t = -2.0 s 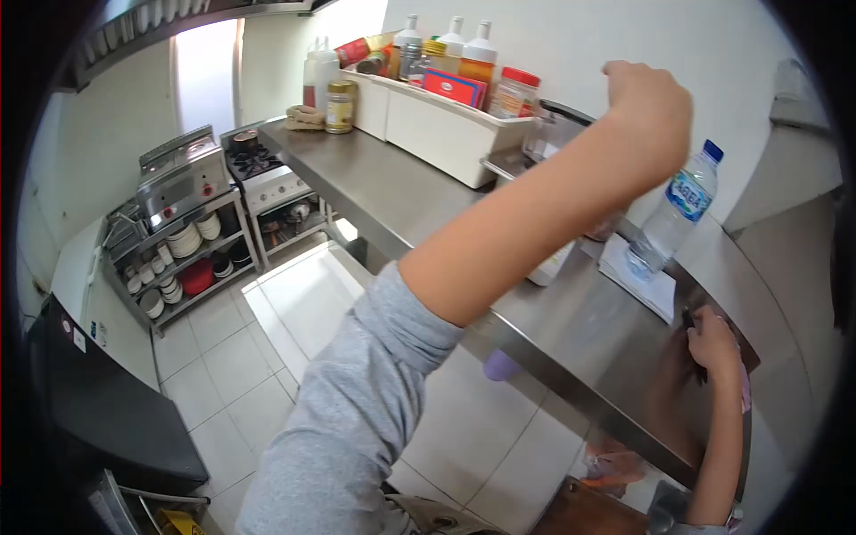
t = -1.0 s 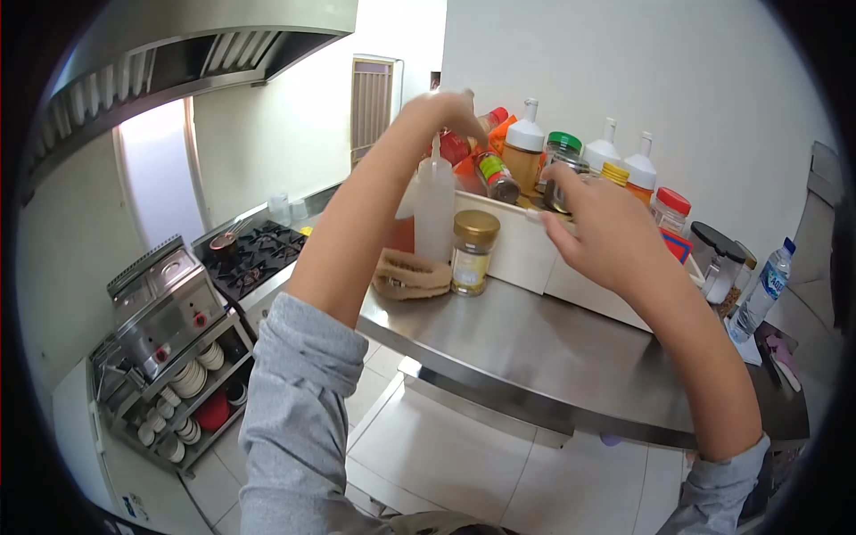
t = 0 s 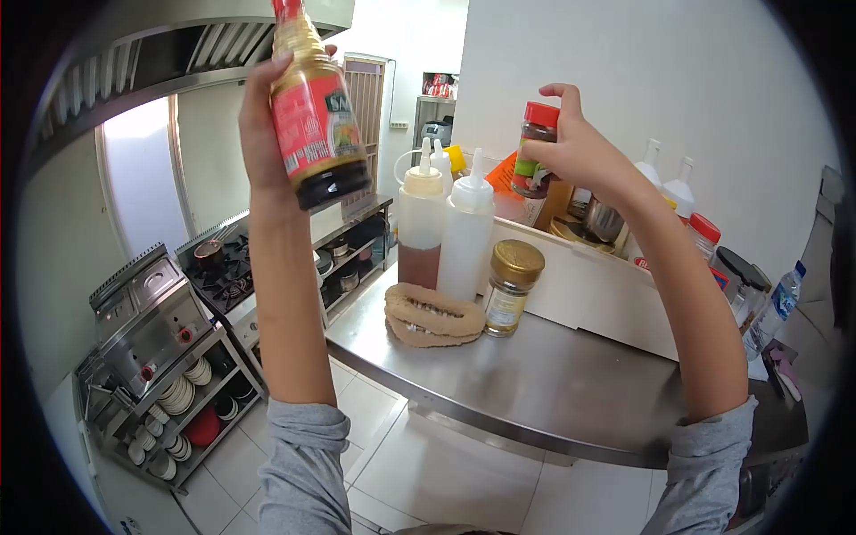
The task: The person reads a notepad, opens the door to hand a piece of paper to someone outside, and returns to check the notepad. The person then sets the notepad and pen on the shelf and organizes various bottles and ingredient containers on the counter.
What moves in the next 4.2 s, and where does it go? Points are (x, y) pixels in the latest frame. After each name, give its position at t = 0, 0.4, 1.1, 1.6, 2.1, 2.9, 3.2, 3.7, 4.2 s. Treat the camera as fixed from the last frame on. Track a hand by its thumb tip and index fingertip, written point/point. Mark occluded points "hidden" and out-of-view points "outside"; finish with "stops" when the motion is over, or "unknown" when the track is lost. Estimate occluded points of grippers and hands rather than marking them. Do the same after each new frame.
sauce bottle with red label and cap: (316, 120) (329, 158) (353, 230) (581, 320) (578, 329) (581, 319) (560, 228) (498, 213) (428, 211)
red-lidded spice jar: (535, 151) (544, 177) (543, 197) (541, 212) stops
steel shaker: (603, 218) (603, 218) (603, 218) (603, 218) (615, 221) (566, 341) (594, 340) stops
left hand: (280, 59)/(329, 46) (290, 100)/(331, 94) (273, 136)/(358, 113) (603, 313)/(587, 253) (579, 341)/(595, 237) (577, 94)/outside (567, 53)/outside (461, 61)/outside (385, 49)/(293, 18)
right hand: (522, 148)/(541, 105) (538, 182)/(553, 137) (517, 214)/(545, 202) (685, 208)/(680, 197) (620, 192)/(630, 176) (567, 332)/(588, 310) (603, 170)/(616, 165) (589, 137)/(601, 145) (595, 130)/(615, 131)

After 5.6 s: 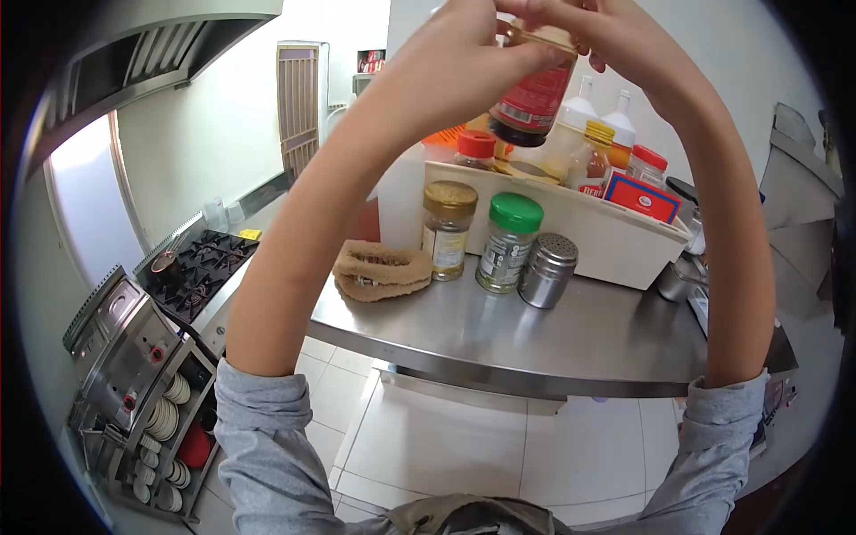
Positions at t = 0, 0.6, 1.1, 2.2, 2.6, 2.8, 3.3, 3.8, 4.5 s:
sauce bottle with red label and cap: (532, 83) (528, 109) (525, 122) stops
orange packet: (447, 135) (447, 135) (447, 135) (433, 106) (441, 36) (425, 53) (420, 87) (418, 106) (407, 111)
yellow-capped bottle: hidden (386, 118) (386, 118) (386, 118) (386, 118) (386, 118) (386, 118) (386, 118) (449, 134)
left hand: (571, 43)/outside (374, 19)/outside (346, 33)/(328, 12) (374, 103)/(387, 103) (406, 103)/(420, 118) (398, 102)/(416, 126) (374, 102)/(381, 96) (376, 141)/(381, 126) (368, 142)/(378, 134)
right hand: outside/(532, 12) (518, 91)/(538, 75) (513, 78)/(540, 65) (457, 85)/(450, 81) outside (442, 12)/outside (427, 45)/(417, 55) (394, 80)/(391, 76) (462, 126)/(462, 107)

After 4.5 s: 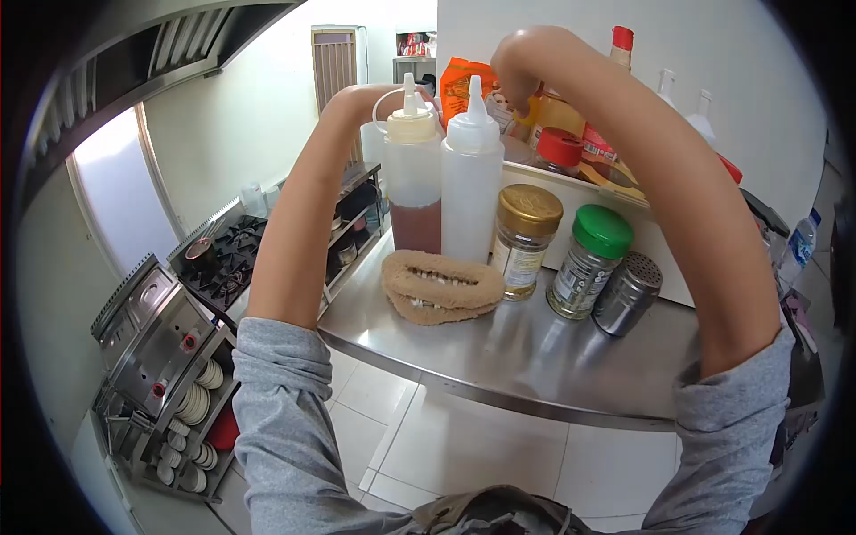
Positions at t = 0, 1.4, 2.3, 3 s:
left hand: (421, 130)/(431, 121) (238, 388)/(269, 363) outside unknown
right hand: (532, 117)/(531, 94) outside outside outside

